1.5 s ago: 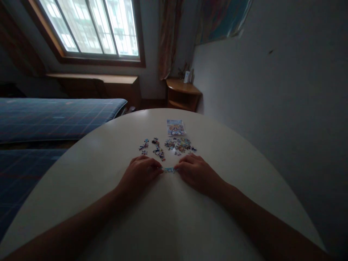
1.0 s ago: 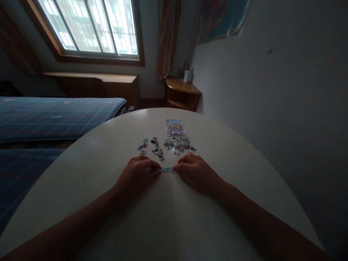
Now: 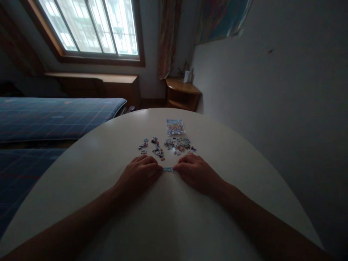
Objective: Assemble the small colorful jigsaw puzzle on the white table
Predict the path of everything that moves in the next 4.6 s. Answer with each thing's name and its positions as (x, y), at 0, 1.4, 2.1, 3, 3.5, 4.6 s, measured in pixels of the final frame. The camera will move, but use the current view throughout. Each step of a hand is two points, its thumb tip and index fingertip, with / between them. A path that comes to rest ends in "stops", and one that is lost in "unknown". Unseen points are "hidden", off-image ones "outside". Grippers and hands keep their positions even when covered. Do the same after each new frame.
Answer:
left hand: (159, 171)/(161, 172) (138, 161)/(138, 158) (144, 157)/(146, 149) (139, 153)/(142, 151) (147, 160)/(153, 153) (152, 169)/(159, 168)
right hand: (181, 171)/(174, 170) (178, 171)/(174, 170) (178, 170)/(174, 170) (178, 171)/(174, 170) (177, 171)/(174, 170) (182, 158)/(183, 148)

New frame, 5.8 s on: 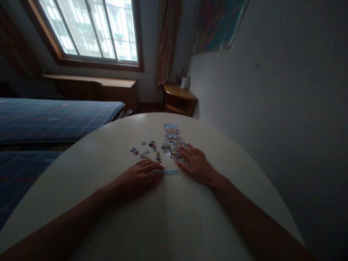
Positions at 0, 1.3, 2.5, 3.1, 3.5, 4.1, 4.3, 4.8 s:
black puzzle piece: hidden hidden (155, 149) (144, 150) stops
left hand: (158, 180)/(165, 177) (158, 181)/(164, 178) (158, 180)/(162, 179) (157, 179)/(161, 180) (157, 181)/(161, 180) (154, 175)/(160, 164) (153, 172)/(158, 162) (155, 175)/(161, 174)
right hand: (179, 162)/(178, 150) (167, 155)/(168, 148) (157, 149)/(154, 145) (149, 152)/(145, 148) (167, 155)/(163, 147) (181, 157)/(178, 151) (184, 156)/(181, 152) (178, 161)/(174, 155)

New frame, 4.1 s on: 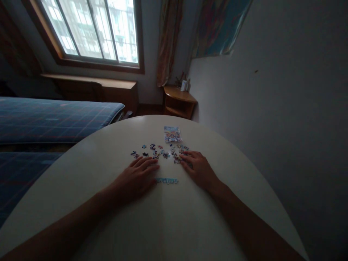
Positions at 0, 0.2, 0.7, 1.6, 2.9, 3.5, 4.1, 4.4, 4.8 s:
light blue strip of joined puzzle pieces: (167, 181) (167, 181) (167, 181) (168, 184) (163, 174) (162, 174) (162, 174) (165, 175) (165, 176)
light blue puzzle piece: hidden hidden hidden hidden hidden (194, 167) (194, 167) (194, 173) (194, 174)
left hand: (155, 179)/(161, 168) (154, 176)/(158, 166) (156, 180)/(162, 178) (157, 181)/(162, 180) (150, 170)/(154, 171) (147, 166)/(151, 164) (147, 167)/(151, 167) (156, 181)/(162, 183) (157, 182)/(161, 184)
right hand: (182, 161)/(179, 155) (185, 160)/(182, 156) (178, 165)/(175, 159) (176, 168)/(171, 155) (179, 165)/(175, 162) (198, 158)/(196, 157) (199, 163)/(199, 164) (195, 174)/(198, 173) (199, 160)/(196, 159)

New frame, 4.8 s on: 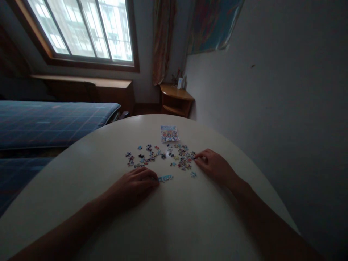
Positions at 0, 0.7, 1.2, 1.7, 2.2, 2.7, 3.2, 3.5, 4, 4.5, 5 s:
light blue strip of joined puzzle pieces: (163, 178) (163, 178) (163, 178) (162, 178) (163, 178) (162, 177) (161, 181) (162, 186) (164, 187) stops
light blue puzzle piece: (194, 175) (194, 175) (194, 175) (194, 175) (194, 175) (191, 176) (189, 177) (182, 194) (172, 184) stops
left hand: (153, 186)/(159, 186) (152, 186)/(158, 187) (153, 186)/(159, 187) (152, 186)/(158, 187) (152, 186)/(158, 187) (152, 184)/(157, 185) (152, 184)/(159, 183) (153, 187)/(159, 188) (155, 191)/(161, 190) (154, 194)/(163, 191) (155, 195)/(165, 190)
right hand: (197, 160)/(195, 159) (195, 156)/(192, 153) (189, 159)/(188, 157) (194, 153)/(193, 154) (186, 161)/(184, 160) (185, 172)/(181, 170) (190, 180)/(191, 180) (185, 200)/(185, 200) (175, 187)/(172, 183) (173, 190)/(171, 185) (172, 190)/(170, 187)

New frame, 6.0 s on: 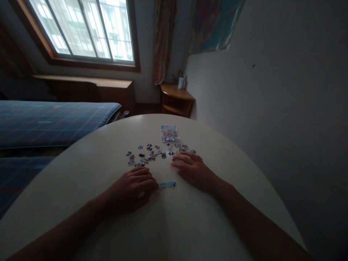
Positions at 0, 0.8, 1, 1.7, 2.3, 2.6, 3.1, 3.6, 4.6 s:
light blue strip of joined puzzle pieces: (165, 186) (167, 175) stops
light blue puzzle piece: (173, 184) (176, 172) (177, 172) (177, 172) (177, 172) (177, 172) (177, 172) (177, 172) hidden
left hand: (152, 188)/(157, 190) (152, 182)/(160, 182) (148, 176)/(154, 174) (146, 174)/(154, 166) (145, 172)/(153, 168) (145, 172)/(153, 168) (146, 172)/(154, 168) (151, 180)/(158, 179) (152, 179)/(161, 173)
right hand: (180, 171)/(172, 165) (180, 173)/(178, 171) (182, 167)/(178, 163) (183, 165)/(178, 158) (183, 166)/(178, 160) (183, 166)/(178, 161) (182, 169)/(177, 155) stops

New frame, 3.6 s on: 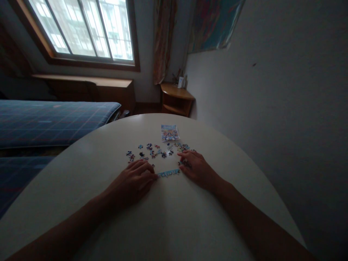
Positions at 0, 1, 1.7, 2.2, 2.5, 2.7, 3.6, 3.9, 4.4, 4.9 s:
light blue strip of joined puzzle pieces: (166, 173) (166, 173) (166, 173) (166, 173) (160, 173) stops
blue and orange puzzle piece: hidden (173, 170) (164, 183) (161, 179) (160, 178) stops
left hand: (151, 179)/(158, 179) (152, 178)/(161, 172) (162, 187)/(161, 184) (157, 180)/(158, 180) (156, 179)/(157, 179) (156, 179)/(157, 178) (155, 179)/(154, 181) (152, 175)/(151, 179) (148, 178)/(157, 179) (146, 179)/(156, 181)
right hand: (182, 166)/(177, 155) (177, 169)/(175, 155) (166, 181)/(165, 163) (169, 182)/(162, 170) (168, 183)/(162, 176) (167, 183)/(162, 179) stops

